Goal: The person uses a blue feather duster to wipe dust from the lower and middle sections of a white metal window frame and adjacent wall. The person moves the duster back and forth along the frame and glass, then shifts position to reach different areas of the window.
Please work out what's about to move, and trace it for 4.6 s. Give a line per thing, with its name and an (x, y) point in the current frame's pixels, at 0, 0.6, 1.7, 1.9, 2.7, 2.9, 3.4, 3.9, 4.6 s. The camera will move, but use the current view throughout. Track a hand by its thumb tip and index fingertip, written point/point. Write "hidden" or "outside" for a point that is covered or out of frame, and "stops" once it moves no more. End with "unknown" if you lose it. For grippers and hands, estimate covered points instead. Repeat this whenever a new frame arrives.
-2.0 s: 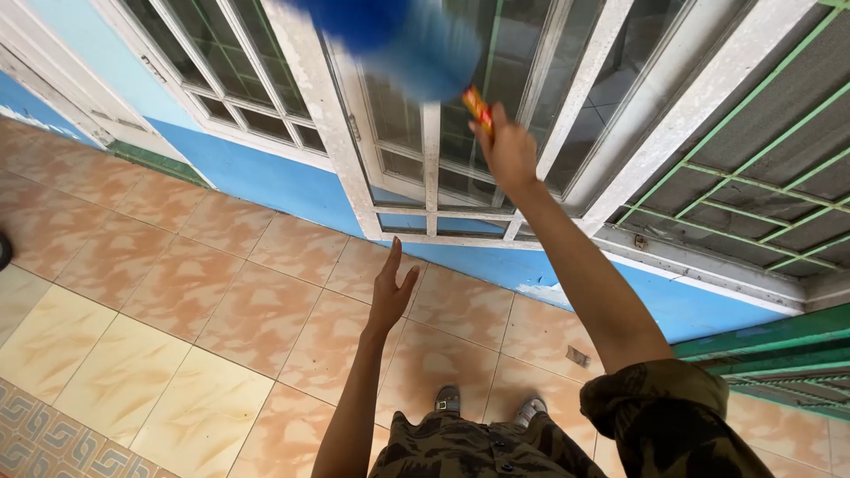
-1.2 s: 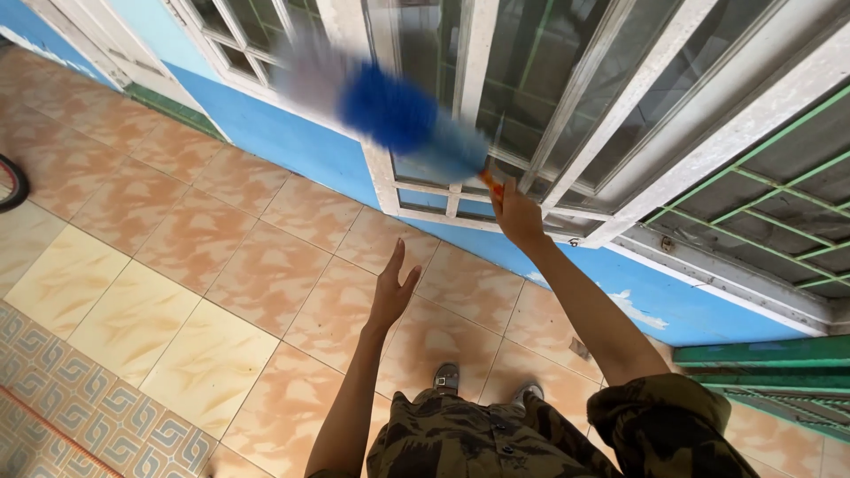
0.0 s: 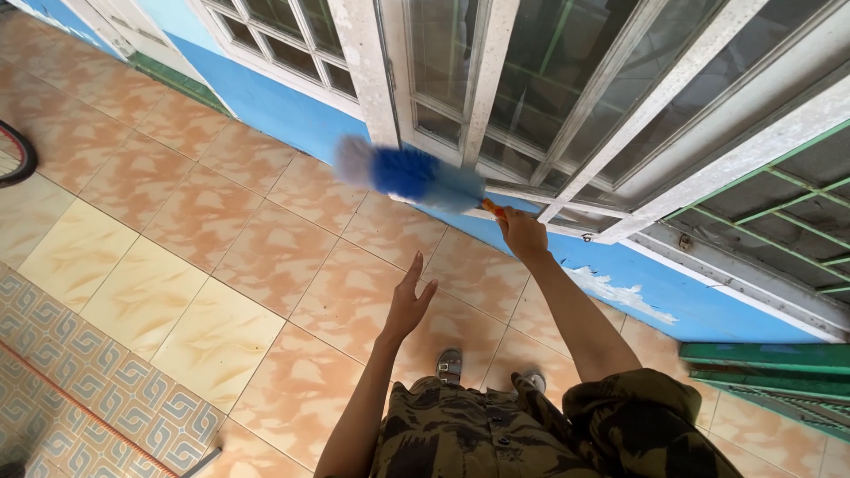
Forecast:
blue feather duster: (418, 178) (435, 204) (495, 215) (493, 204) (542, 225) (536, 214) (561, 210) (600, 229) (597, 222)
left hand: (435, 283)/(423, 253) (443, 283)/(430, 254) (498, 289)/(483, 260) (505, 289)/(488, 258) (547, 296)/(529, 265) (559, 298)/(540, 267) (590, 301)/(572, 268) (609, 309)/(590, 276) (627, 314)/(605, 281)
right hand: (499, 218)/(506, 212) (510, 234)/(517, 229) (571, 235)/(577, 228) (579, 231)/(584, 221) (624, 245)/(628, 241) (624, 242)/(627, 234) (659, 239)/(663, 232) (694, 252)/(696, 255) (696, 254)/(692, 247)

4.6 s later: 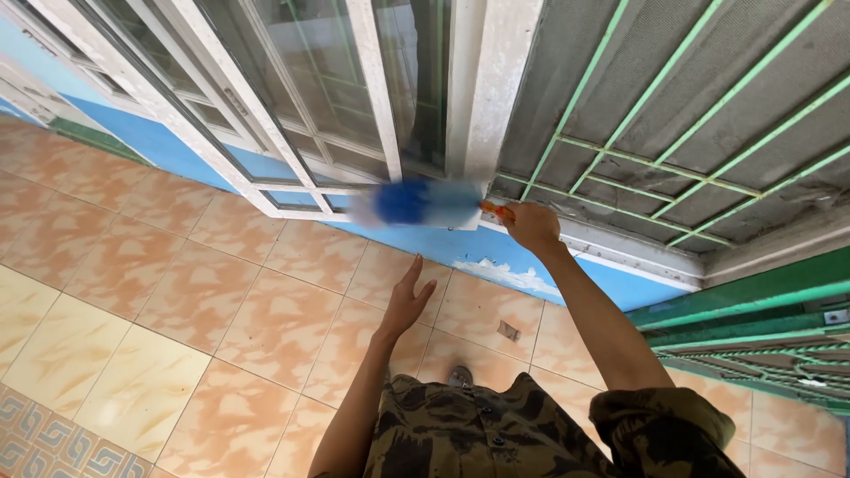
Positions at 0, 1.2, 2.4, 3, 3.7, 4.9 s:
blue feather duster: (418, 203) (327, 221) (223, 83) (206, 16) outside outside
left hand: (435, 280)/(420, 254) (313, 287)/(302, 265) (275, 281)/(264, 258) (255, 263)/(246, 240) (206, 231)/(201, 205) (235, 231)/(238, 203)
right hand: (503, 219)/(507, 214) (397, 232)/(406, 225) (338, 172)/(349, 157) (285, 96)/(310, 76) (237, 64)/(249, 45) (302, 95)/(298, 101)

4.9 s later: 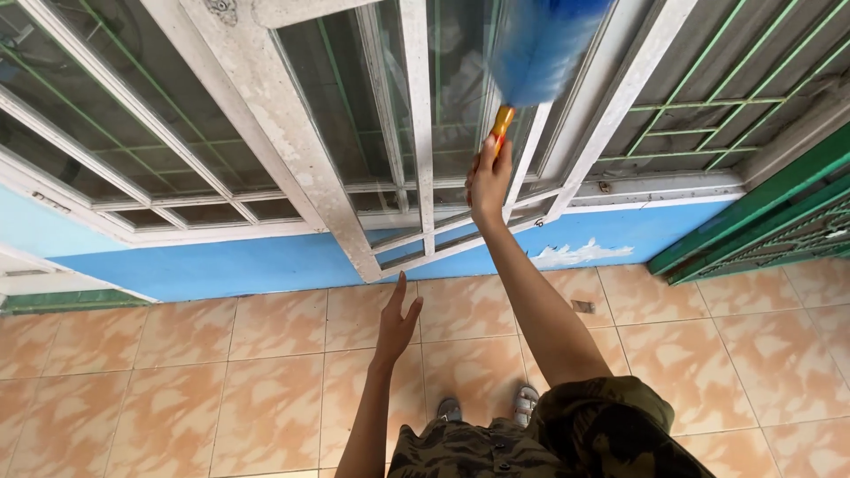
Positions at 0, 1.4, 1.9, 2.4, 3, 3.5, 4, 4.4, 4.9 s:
blue feather duster: (551, 27) (648, 16) (671, 15) (607, 24) (446, 101) (397, 173) (412, 228) (356, 130) (369, 235)
left hand: (421, 298)/(403, 273) (487, 280)/(469, 253) (497, 279)/(475, 254) (524, 281)/(501, 256) (511, 306)/(484, 283) (495, 315)/(466, 295) (477, 316)/(448, 296) (452, 319)/(426, 300) (428, 322)/(405, 302)
right hand: (495, 139)/(483, 148) (588, 114)/(583, 119) (612, 100)/(597, 109) (595, 140)/(591, 139) (549, 171)/(554, 161) (523, 188)/(528, 174) (506, 203)/(507, 193) (464, 179)/(472, 167) (469, 230)/(473, 221)

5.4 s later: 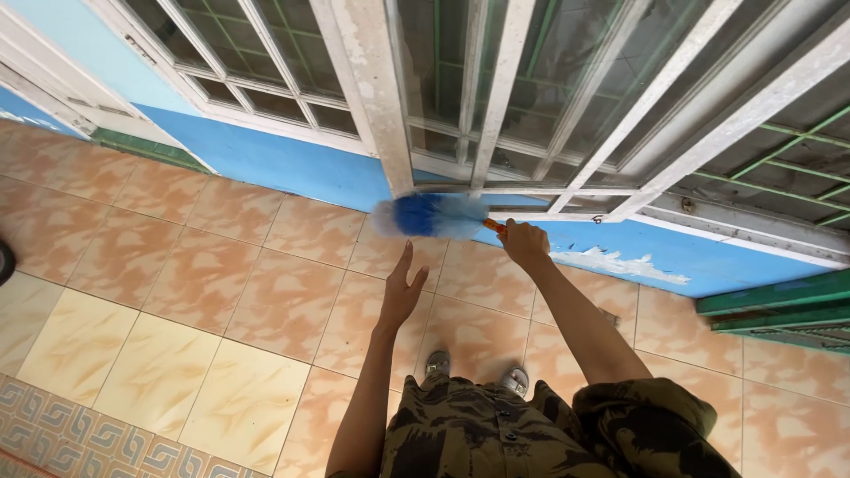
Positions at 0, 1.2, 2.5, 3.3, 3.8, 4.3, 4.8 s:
blue feather duster: (432, 215) (408, 191) (500, 216) (503, 197) (544, 52) (521, 198) (516, 102)
left hand: (426, 267)/(411, 241) (403, 272)/(392, 247) (497, 272)/(476, 249) (527, 291)/(504, 267) (541, 298)/(511, 272) (526, 286)/(504, 261) (523, 294)/(502, 268)
right hand: (499, 235)/(510, 232) (493, 219)/(500, 214) (570, 214)/(576, 209) (593, 205)/(596, 196) (641, 117)/(644, 100) (615, 199)/(620, 196) (619, 171)/(625, 163)

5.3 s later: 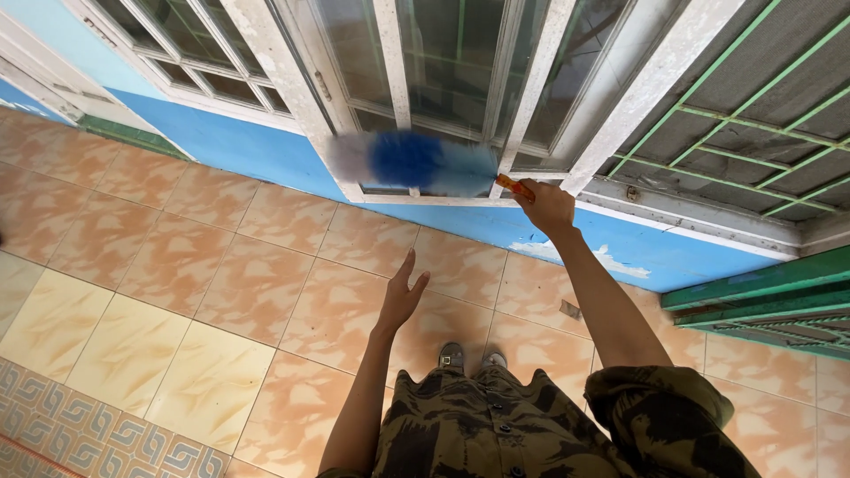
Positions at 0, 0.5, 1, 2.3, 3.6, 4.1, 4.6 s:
blue feather duster: (418, 161) (416, 186) (409, 185) (421, 195) (462, 73) (488, 112) (505, 137)
left hand: (428, 274)/(415, 250) (426, 271)/(411, 247) (423, 268)/(408, 244) (423, 276)/(409, 252) (476, 273)/(454, 251) (483, 276)/(460, 254) (515, 272)/(491, 249)
right hand: (515, 196)/(520, 185) (497, 213)/(505, 207) (494, 212)/(502, 206) (499, 216)/(506, 209) (585, 139)/(590, 118) (617, 132)/(619, 115) (620, 167)/(623, 152)

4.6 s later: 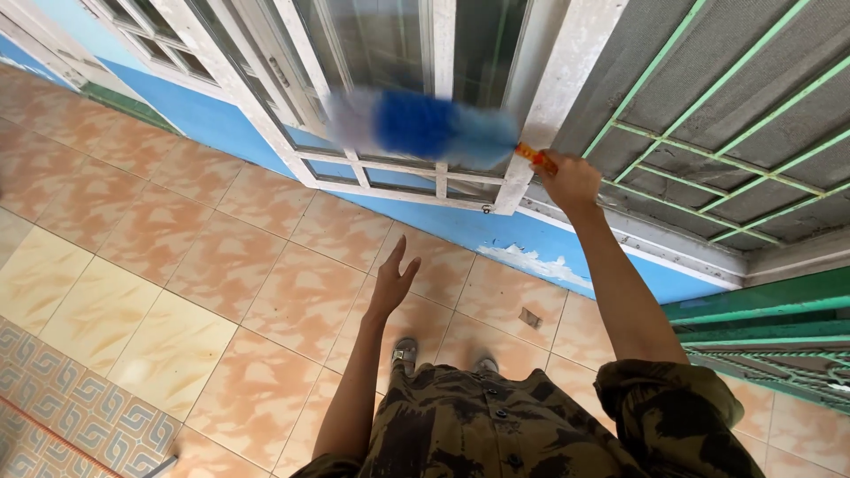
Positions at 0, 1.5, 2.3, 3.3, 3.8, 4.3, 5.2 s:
blue feather duster: (428, 127) (419, 70) (488, 118) (506, 107) (492, 81) (516, 111) (499, 196)
left hand: (419, 259)/(404, 235) (406, 246)/(394, 222) (428, 254)/(417, 230) (465, 262)/(451, 234) (472, 275)/(457, 250) (468, 281)/(453, 256) (482, 284)/(467, 258)
right hand: (536, 167)/(541, 152) (547, 126)/(556, 102) (558, 196)/(570, 189) (569, 198)/(580, 198) (598, 164)/(611, 162) (590, 205)/(601, 197) (581, 219)/(593, 216)

